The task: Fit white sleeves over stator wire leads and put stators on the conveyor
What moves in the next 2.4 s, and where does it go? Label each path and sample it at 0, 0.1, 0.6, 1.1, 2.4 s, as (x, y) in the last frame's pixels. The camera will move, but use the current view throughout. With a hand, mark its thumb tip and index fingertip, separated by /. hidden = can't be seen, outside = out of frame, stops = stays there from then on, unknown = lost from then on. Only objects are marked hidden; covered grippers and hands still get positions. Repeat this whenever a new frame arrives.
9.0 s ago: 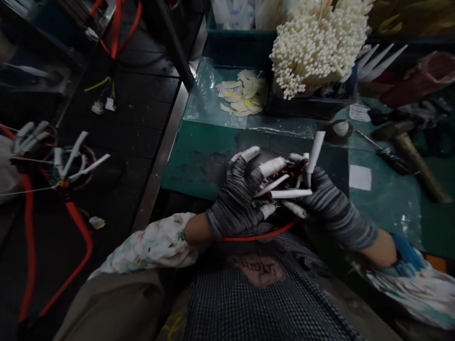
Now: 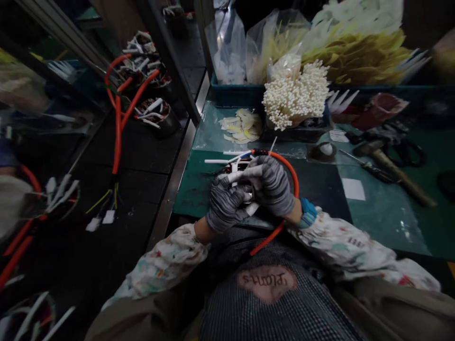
stator with white sleeves and orange cable: (245, 184) (244, 185) (247, 182) (249, 180) (281, 194)
small white glue bottle: (326, 149) (326, 149) (326, 150) (275, 208) (304, 214)
thin white cable tie: (273, 146) (282, 150) (271, 164) (278, 178) hidden
thin white cable tie: hidden hidden (258, 202) (255, 213) (293, 229)
left hand: (256, 200)/(249, 194) (256, 203)/(253, 197) (242, 174)/(242, 166) (242, 173)/(244, 159) (293, 182)/(291, 167)
right hand: (249, 178)/(241, 182) (255, 169)/(246, 171) (317, 150)/(328, 151) (272, 213)/(269, 201) (292, 209)/(293, 208)

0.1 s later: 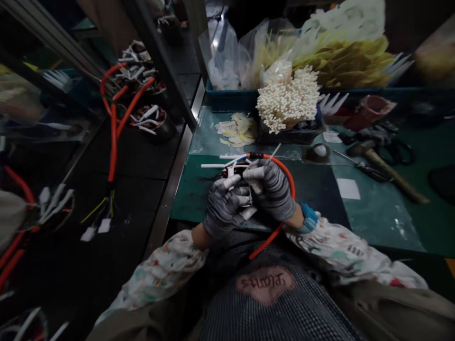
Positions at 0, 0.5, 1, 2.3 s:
stator with white sleeves and orange cable: (240, 188) (243, 184) (245, 182) (276, 196)
small white glue bottle: (320, 151) (319, 150) (271, 209) (299, 215)
thin white cable tie: (275, 152) (266, 166) (274, 179) hidden
thin white cable tie: hidden (254, 204) (252, 214) (289, 230)
left hand: (252, 205)/(249, 199) (237, 177)/(238, 168) (238, 175)/(240, 161) (287, 184)/(285, 169)
right hand: (250, 171)/(242, 174) (310, 150)/(322, 151) (269, 215)/(265, 202) (288, 210)/(289, 209)

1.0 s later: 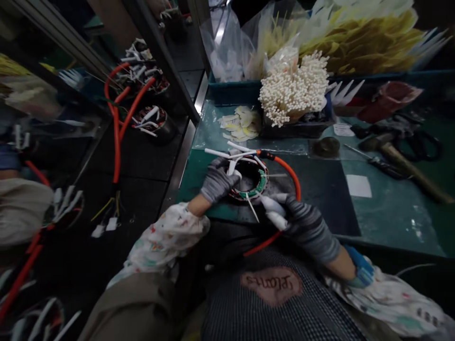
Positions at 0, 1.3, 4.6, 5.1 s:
stator with white sleeves and orange cable: (247, 178) (285, 189) (62, 254) (71, 271)
small white glue bottle: (273, 206) (304, 210) hidden hidden
thin white cable tie: (253, 210) (289, 227) hidden hidden
left hand: (240, 171)/(243, 157) (290, 180)/(289, 164) unknown
right hand: (270, 211)/(267, 198) (290, 207)/(292, 206) (101, 255)/(122, 240) unknown

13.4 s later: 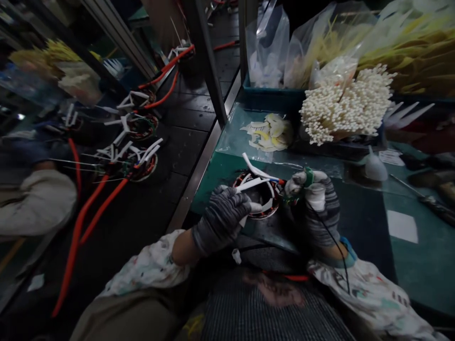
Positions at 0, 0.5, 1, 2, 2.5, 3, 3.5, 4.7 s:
stator with white sleeves and orange cable: (257, 195) (251, 197) (256, 203) (258, 216) (269, 218) (272, 219) (272, 217) (284, 210)
left hand: (248, 212)/(262, 208) (244, 227)/(255, 224) (257, 226)/(268, 175) (251, 245)/(254, 195) (265, 241)/(268, 200) (273, 247)/(274, 201) (272, 253)/(269, 201) (289, 235)/(290, 199)
right hand: (308, 183)/(294, 181) (254, 204)/(242, 195) (259, 217)/(253, 211) (253, 240)/(243, 239) (279, 227)/(272, 210) (272, 232)/(278, 198) (276, 240)/(266, 217) (293, 225)/(294, 189)

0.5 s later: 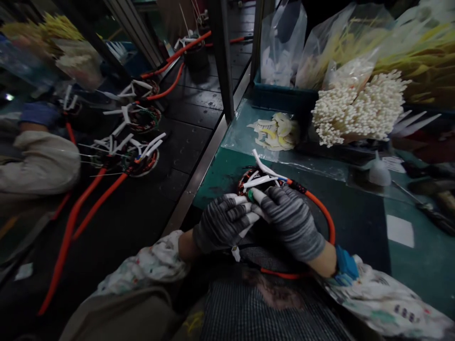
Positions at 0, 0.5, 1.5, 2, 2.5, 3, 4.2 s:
stator with white sleeves and orange cable: (257, 194) (262, 201) (263, 214) (276, 217) (278, 217) (278, 216) (290, 209)
left hand: (249, 224)/(261, 222) (263, 223)/(276, 174) (255, 242)/(262, 193) (270, 239)/(278, 197) (279, 245)/(284, 199) (278, 251)/(279, 198) (294, 234)/(299, 198)
right hand: (260, 202)/(248, 193) (264, 215)/(257, 208) (257, 238)/(246, 236) (284, 226)/(279, 208) (276, 231)/(285, 197) (280, 238)/(272, 215) (298, 225)/(301, 189)

